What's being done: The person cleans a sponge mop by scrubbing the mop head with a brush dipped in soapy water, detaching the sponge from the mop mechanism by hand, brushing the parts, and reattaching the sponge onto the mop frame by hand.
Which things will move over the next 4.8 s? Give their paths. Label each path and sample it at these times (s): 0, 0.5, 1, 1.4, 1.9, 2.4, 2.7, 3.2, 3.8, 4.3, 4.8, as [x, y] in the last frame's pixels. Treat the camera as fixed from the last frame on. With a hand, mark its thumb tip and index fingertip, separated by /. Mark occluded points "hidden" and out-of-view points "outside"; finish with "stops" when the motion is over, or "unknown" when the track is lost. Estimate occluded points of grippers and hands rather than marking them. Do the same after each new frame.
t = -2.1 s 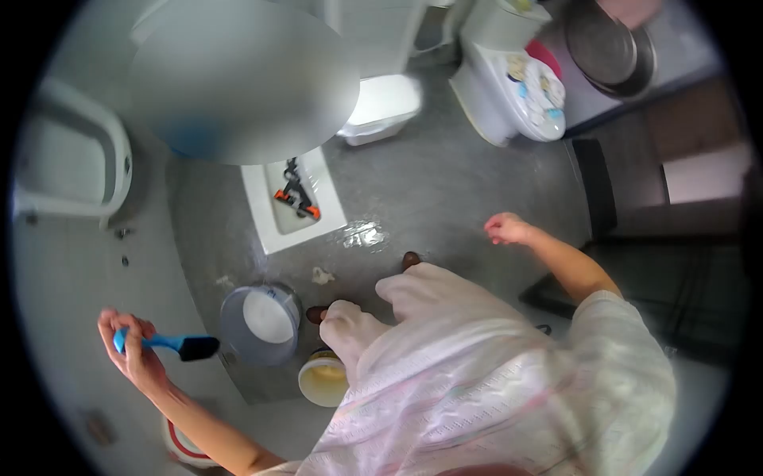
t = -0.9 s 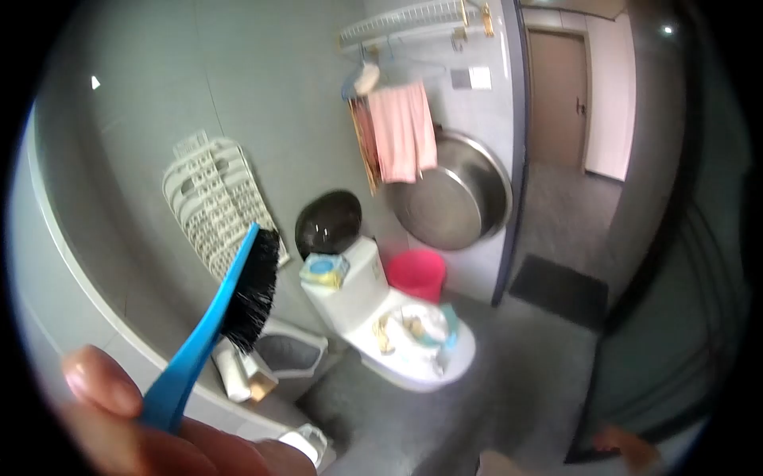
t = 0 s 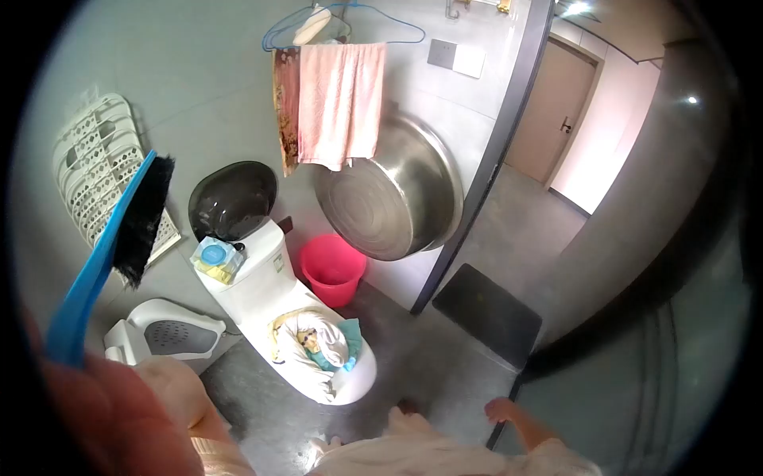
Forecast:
blue scrub brush with black bristles: [110, 248] [297, 338] [284, 432] [305, 435] hidden hidden hidden outside outside [262, 462] outside
black-framed glass door: [626, 387] [626, 387] [626, 387] [626, 387] [626, 387] [626, 387] [626, 387] [626, 387] [626, 387] outside outside
left hand: [137, 386]/[110, 386] [292, 327]/[296, 320] [285, 430]/[282, 426] [306, 434]/[302, 430] [318, 429]/[315, 428] [356, 424]/[349, 428] [374, 461]/[367, 466] [396, 457]/[385, 448] outside outside outside
right hand: [492, 417]/[490, 416] [477, 226]/[478, 209] [465, 98]/[461, 77] [462, 88]/[459, 71] [451, 100]/[448, 85] [236, 180]/[225, 155] [273, 131]/[262, 114] [369, 379]/[367, 382] outside [266, 464]/[262, 461] outside

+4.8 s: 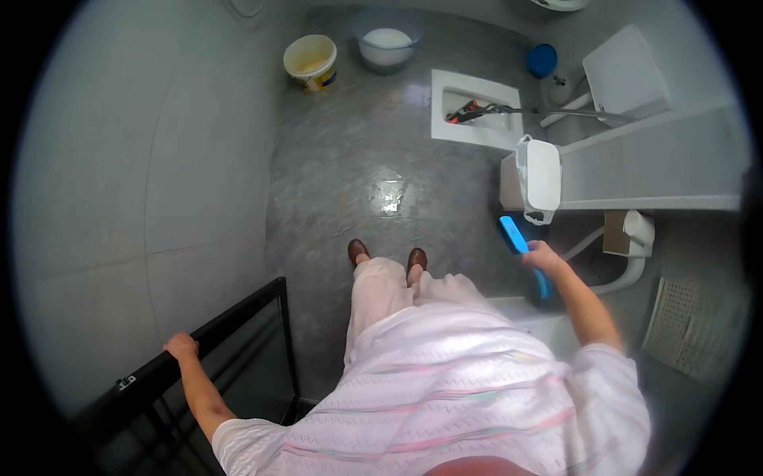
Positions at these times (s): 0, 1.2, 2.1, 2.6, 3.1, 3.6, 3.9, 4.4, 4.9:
blue scrub brush with black bristles: [525, 253] [493, 147] [490, 152] [516, 134] [501, 104] [441, 95] [452, 81] [445, 76] [446, 77]
black-framed glass door: [227, 375] [288, 403] [288, 403] [288, 403] hidden hidden hidden hidden hidden
left hand: [193, 345]/[185, 344] [323, 281]/[318, 280] [317, 188]/[321, 196] [305, 193]/[302, 197] [388, 56]/[390, 50] [384, 49]/[385, 50] [420, 48]/[418, 49] [418, 52]/[418, 49] [405, 53]/[403, 52]
right hand: [523, 259]/[520, 251] [498, 160]/[494, 158] [500, 157]/[496, 162] [511, 139]/[508, 144] [492, 105]/[491, 108] [434, 94]/[431, 96] [445, 81]/[442, 82] stops

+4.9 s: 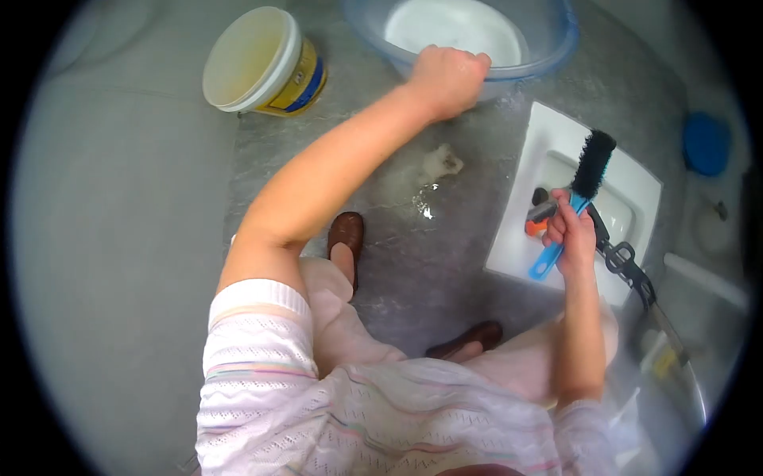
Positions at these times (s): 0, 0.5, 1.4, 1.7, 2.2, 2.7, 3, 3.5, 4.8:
blue scrub brush with black bristles: [576, 202] [627, 220] [586, 173] [588, 159] [587, 216] [624, 84] [500, 25] [496, 12] [649, 304]
translucent blue plastic basin: [459, 33] [447, 53] [452, 38] [454, 39] [450, 43] [461, 44] [462, 41] [467, 39] [485, 30]
left hand: [478, 79]/[469, 74] [527, 72]/[511, 56] outside outside outside outside outside outside [612, 161]/[623, 160]
right hand: [562, 197]/[553, 194] [615, 204]/[608, 199] [572, 165]/[566, 167] [574, 147]/[568, 149] [576, 210]/[573, 216] [595, 33]/[597, 37] [500, 36]/[508, 33] [497, 14]/[493, 17] [645, 291]/[641, 285]

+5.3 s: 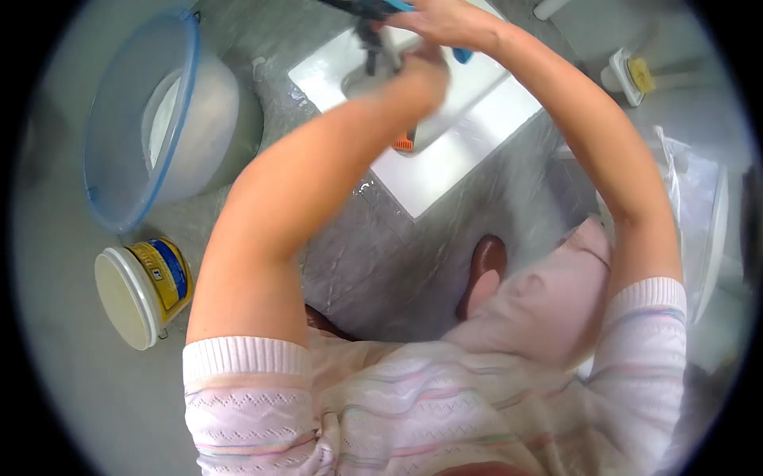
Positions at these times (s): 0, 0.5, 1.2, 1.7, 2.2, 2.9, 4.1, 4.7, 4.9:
blue scrub brush with black bristles: [403, 12] [475, 44] [329, 59] [269, 105] [294, 130] [289, 154] [313, 160] [349, 160] [275, 160]
black and orange sponge mop: [377, 50] [394, 86] [288, 161] [286, 204] [295, 213] [303, 218] stops
left hand: [418, 87]/[415, 80] [349, 82]/[350, 66] [279, 297]/[237, 286] [272, 276]/[270, 270] [236, 150]/[256, 172] [245, 158]/[247, 151] [247, 165]/[247, 153] stops
right hand: [387, 32]/[382, 24] [445, 21]/[439, 27] [313, 60]/[310, 70] [255, 113]/[256, 124] [284, 139]/[285, 143] [285, 159]/[279, 142] [317, 163]/[303, 148] [342, 166]/[327, 148] [283, 166]/[271, 150]

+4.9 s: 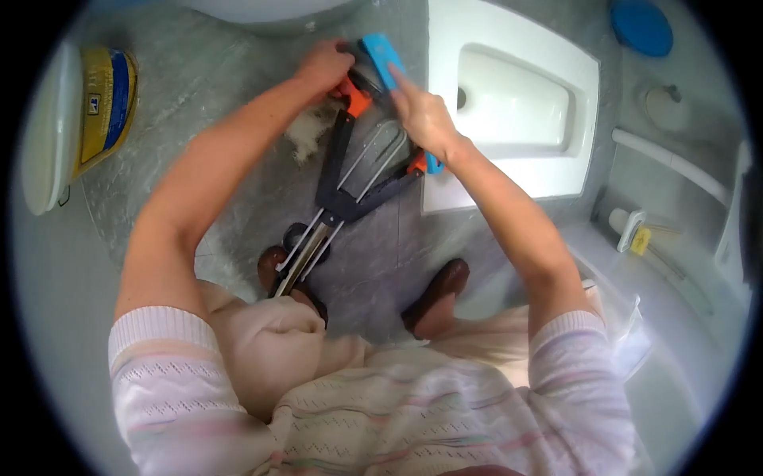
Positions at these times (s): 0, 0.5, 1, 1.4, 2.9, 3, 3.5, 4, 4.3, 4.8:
blue scrub brush with black bristles: [398, 90] [413, 98] [397, 87] [497, 90] [620, 67] [480, 115] [431, 124] [381, 72] [428, 112] [432, 115]
left hand: [350, 61]/[351, 49] [352, 62]/[349, 47] [348, 58]/[347, 47] [310, 37]/[309, 38] unknown
right hand: [403, 105]/[401, 76] [418, 112]/[415, 83] [402, 96]/[401, 66] [496, 84]/[495, 67] [614, 133]/[559, 64] [500, 113]/[467, 77] [424, 124]/[418, 95] [384, 77]/[378, 51] [420, 115]/[415, 87] [419, 113]/[415, 85]

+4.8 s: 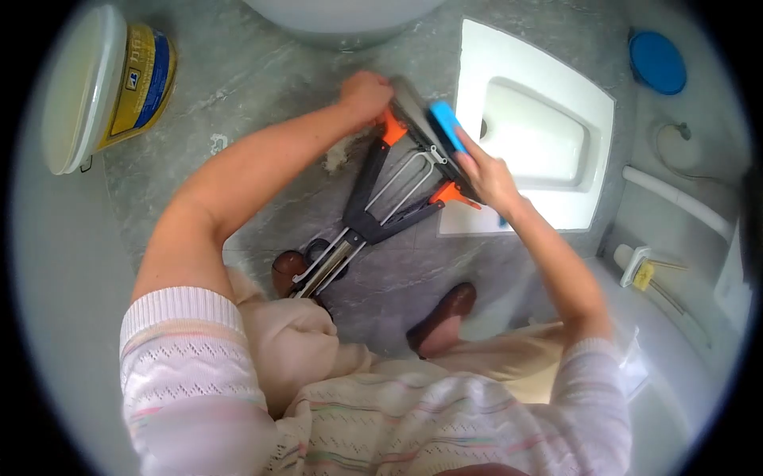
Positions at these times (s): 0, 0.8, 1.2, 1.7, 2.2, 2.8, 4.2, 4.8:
blue scrub brush with black bristles: [461, 150] [465, 140] [510, 159] [448, 252] [433, 263] stops
black and orange sponge mop: [398, 186] [398, 184] [399, 184] [380, 198] [362, 209] [386, 212] [393, 236] [395, 241]
left hand: [389, 92]/[387, 96] [388, 150]/[375, 137] [376, 179]/[374, 156] [362, 185]/[369, 175] [330, 189]/[322, 187] [413, 239]/[383, 180] [385, 219]/[394, 191] [382, 221]/[392, 196]
right hand: [451, 147]/[449, 120] [449, 145]/[459, 141] [494, 157]/[497, 163] [452, 261]/[460, 249] [481, 204]/[472, 179] [482, 187]/[473, 166] [383, 127]/[388, 81] [375, 182]/[360, 106]

